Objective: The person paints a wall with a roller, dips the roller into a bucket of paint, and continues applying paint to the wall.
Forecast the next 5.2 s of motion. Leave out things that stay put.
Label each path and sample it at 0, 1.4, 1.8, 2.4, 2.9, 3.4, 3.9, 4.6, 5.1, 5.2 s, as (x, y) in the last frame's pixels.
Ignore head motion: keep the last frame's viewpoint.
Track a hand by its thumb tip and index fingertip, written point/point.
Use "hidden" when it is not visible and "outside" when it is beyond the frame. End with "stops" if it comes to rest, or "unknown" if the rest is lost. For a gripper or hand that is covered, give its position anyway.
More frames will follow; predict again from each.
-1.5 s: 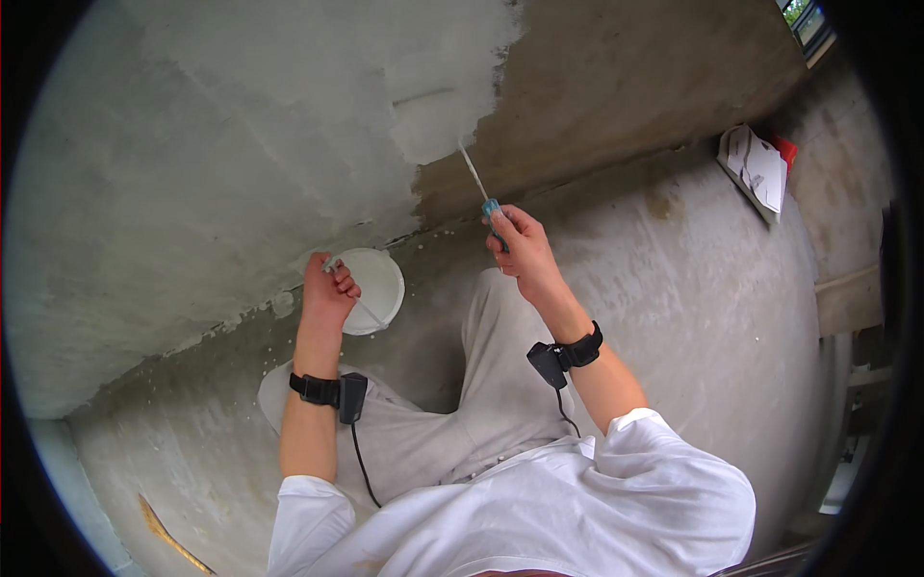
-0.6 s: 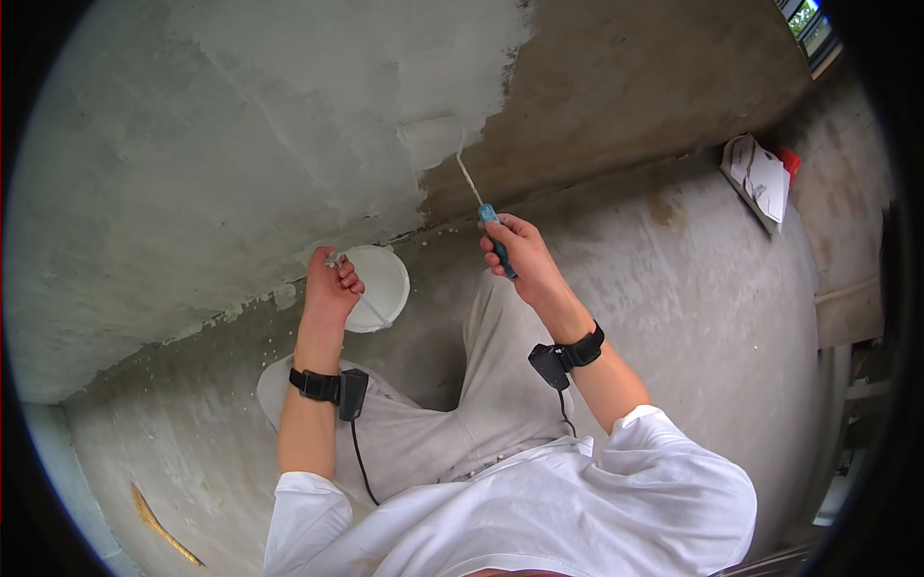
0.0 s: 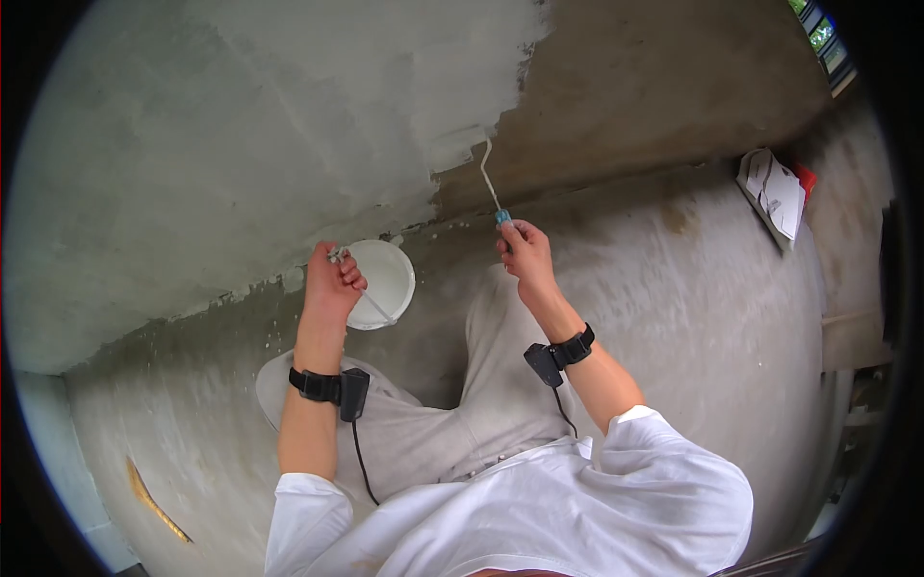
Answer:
small paint roller with blue handle: (485, 176) (513, 171) (513, 190) (507, 180) (420, 294) (406, 301) (414, 296) (427, 280) (440, 268) (444, 264)
left hand: (334, 243)/(343, 255) (339, 240)/(346, 253) (337, 242)/(344, 254) (338, 242)/(346, 253) (336, 243)/(346, 254) (336, 243)/(363, 250) (331, 243)/(350, 252) stops
right hand: (503, 227)/(498, 234) (532, 222)/(526, 228) (531, 232)/(527, 241) (528, 228)/(520, 236) (458, 315)/(455, 320) (429, 325)/(425, 325) (440, 329)/(442, 320) (474, 330)/(478, 324) (485, 324)/(489, 315) (487, 320)/(491, 312)

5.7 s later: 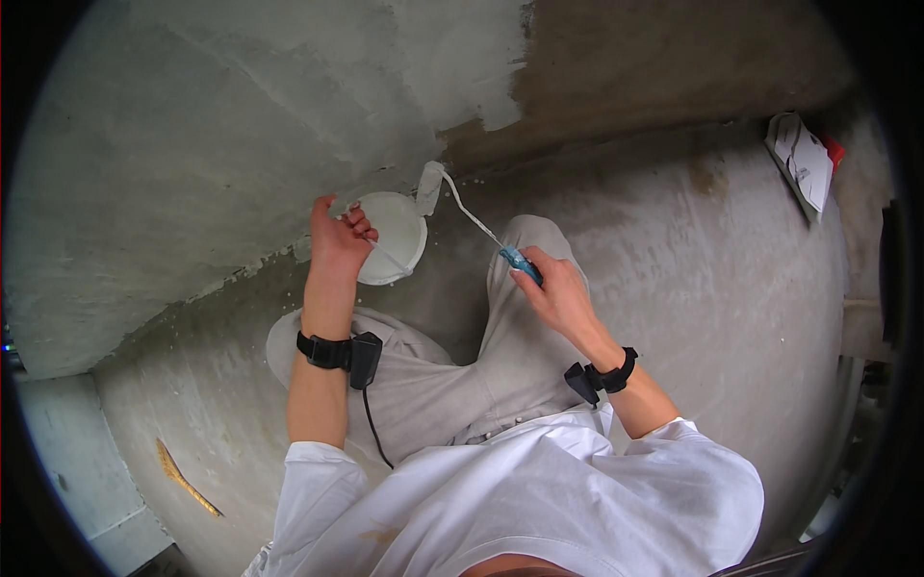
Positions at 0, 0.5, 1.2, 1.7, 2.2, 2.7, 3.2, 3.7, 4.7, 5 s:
small paint roller with blue handle: (466, 212) (461, 216) (492, 155) (485, 161) (481, 171) (480, 174) (472, 177) (478, 170) (467, 178) (461, 177)
right hand: (520, 272)/(525, 263) (519, 276)/(521, 267) (519, 197)/(509, 205) (509, 193)/(501, 202) (492, 173)/(495, 177) (490, 176)/(493, 178) (477, 180)/(479, 182) (490, 177)/(491, 182) (471, 180)/(475, 183) (465, 184)/(469, 187)

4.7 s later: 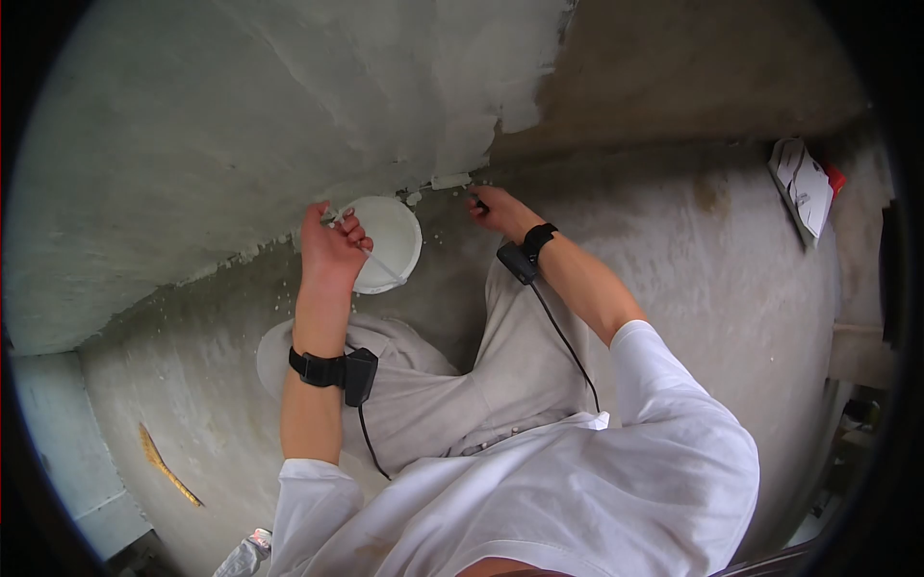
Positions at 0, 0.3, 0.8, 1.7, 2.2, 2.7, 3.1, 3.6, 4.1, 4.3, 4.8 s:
small paint roller with blue handle: (466, 185) (460, 183) (447, 183) (441, 193) (441, 194) (492, 176) (499, 154) (509, 167) (539, 140) (533, 145) (528, 163)
right hand: (470, 187)/(474, 191) (464, 191)/(468, 194) (453, 189)/(456, 192) (472, 211)/(458, 218) (468, 210)/(457, 218) (504, 203)/(494, 214) (524, 196)/(515, 207) (524, 179)/(520, 189) (574, 175)/(560, 186) (563, 174)/(551, 185) (545, 169)/(544, 175)

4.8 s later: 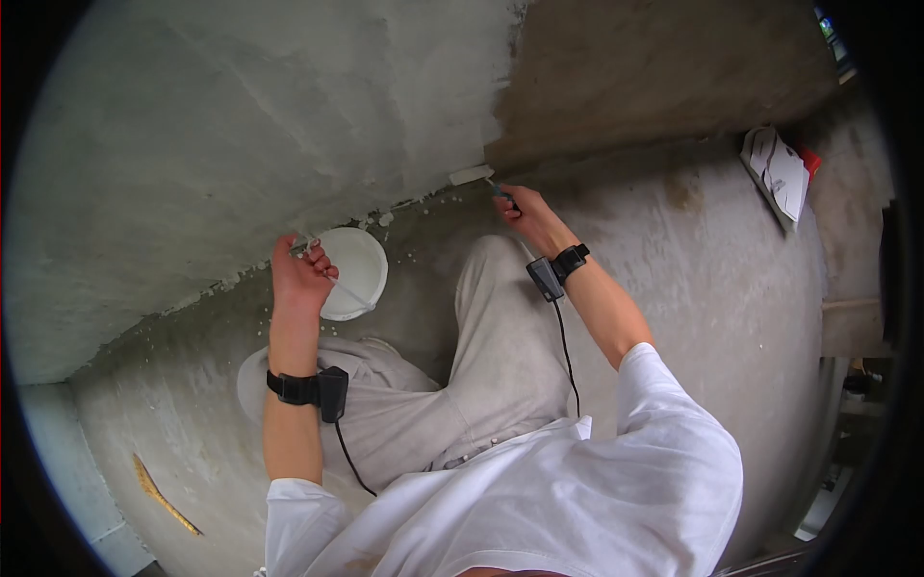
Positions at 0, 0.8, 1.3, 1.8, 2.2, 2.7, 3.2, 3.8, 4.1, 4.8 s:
small paint roller with blue handle: (488, 180) (519, 141) (518, 153) (506, 169) (498, 181) (457, 189) (478, 201) (472, 202) (471, 196) (460, 196)
right hand: (504, 185)/(504, 191) (563, 167)/(547, 178) (554, 172)/(544, 183) (533, 178)/(524, 189) (511, 180)/(512, 184) (465, 178)/(466, 180) (486, 219)/(488, 222) (489, 234)/(483, 230) (487, 227)/(485, 226) (473, 214)/(476, 213)

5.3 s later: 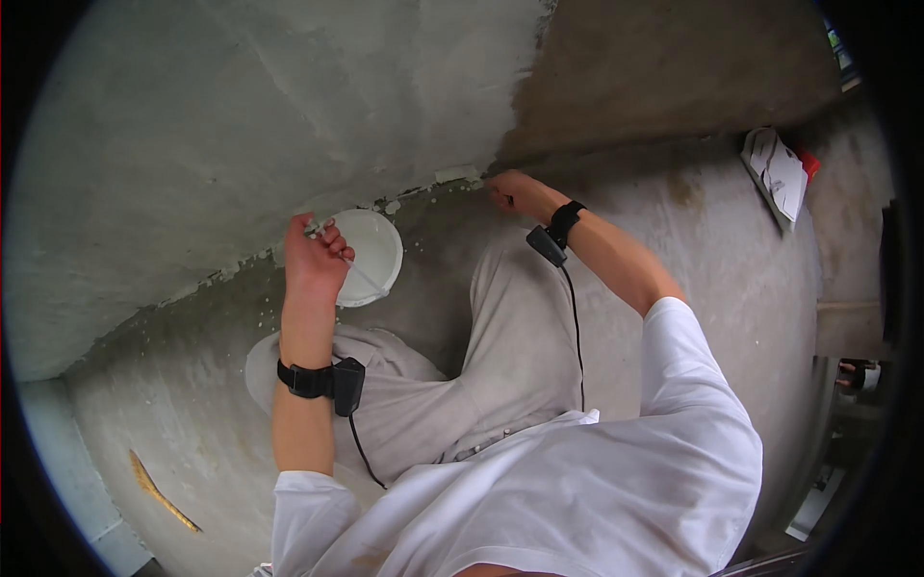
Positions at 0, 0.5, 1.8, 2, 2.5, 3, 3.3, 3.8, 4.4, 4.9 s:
small paint roller with blue handle: (475, 179) (466, 182) (517, 166) (513, 171) (506, 181) (540, 154) (562, 126) (561, 128) (429, 249) (407, 256)
left hand: (310, 214)/(329, 224) (307, 216)/(326, 225) (312, 213)/(328, 224) (312, 213)/(326, 225) (313, 213)/(327, 225) (313, 212)/(327, 226) (313, 212)/(328, 224) (313, 212)/(328, 224) (322, 205)/(341, 218) (325, 200)/(344, 216)
right hand: (490, 189)/(496, 193) (479, 196)/(490, 200) (540, 186)/(545, 203) (532, 187)/(538, 200) (519, 192)/(524, 203) (567, 181)/(569, 197) (595, 173)/(594, 191) (587, 179)/(585, 195) (484, 275)/(491, 274) (456, 281)/(458, 272)

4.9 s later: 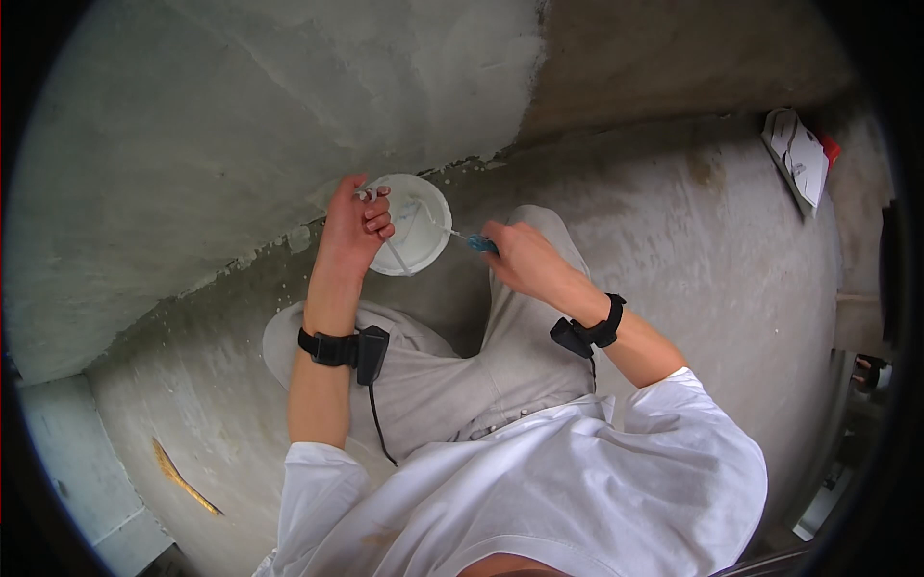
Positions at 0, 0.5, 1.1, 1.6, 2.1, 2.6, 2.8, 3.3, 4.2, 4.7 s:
small paint roller with blue handle: (446, 231) (460, 226) (463, 219) (471, 245) (485, 238) (481, 252) (470, 253) (453, 223) (528, 49) hidden
white paint bucket: (403, 225) (400, 227) (400, 232) (395, 231) (398, 232) (395, 231) (396, 231) (399, 232) (371, 84) hidden
left hand: (363, 178)/(383, 193) (356, 183)/(373, 195) (355, 184)/(371, 197) (352, 186)/(364, 201) (350, 189)/(363, 203) (348, 189)/(363, 202) (348, 191)/(363, 204) (352, 188)/(368, 201) (325, 57)/(343, 75) unknown
right hand: (494, 255)/(495, 246) (513, 259)/(513, 247) (521, 261)/(524, 254) (530, 289)/(534, 282) (540, 291)/(542, 283) (534, 304)/(536, 296) (521, 304)/(523, 297) (500, 270)/(503, 262) (697, 151)/(696, 166) unknown

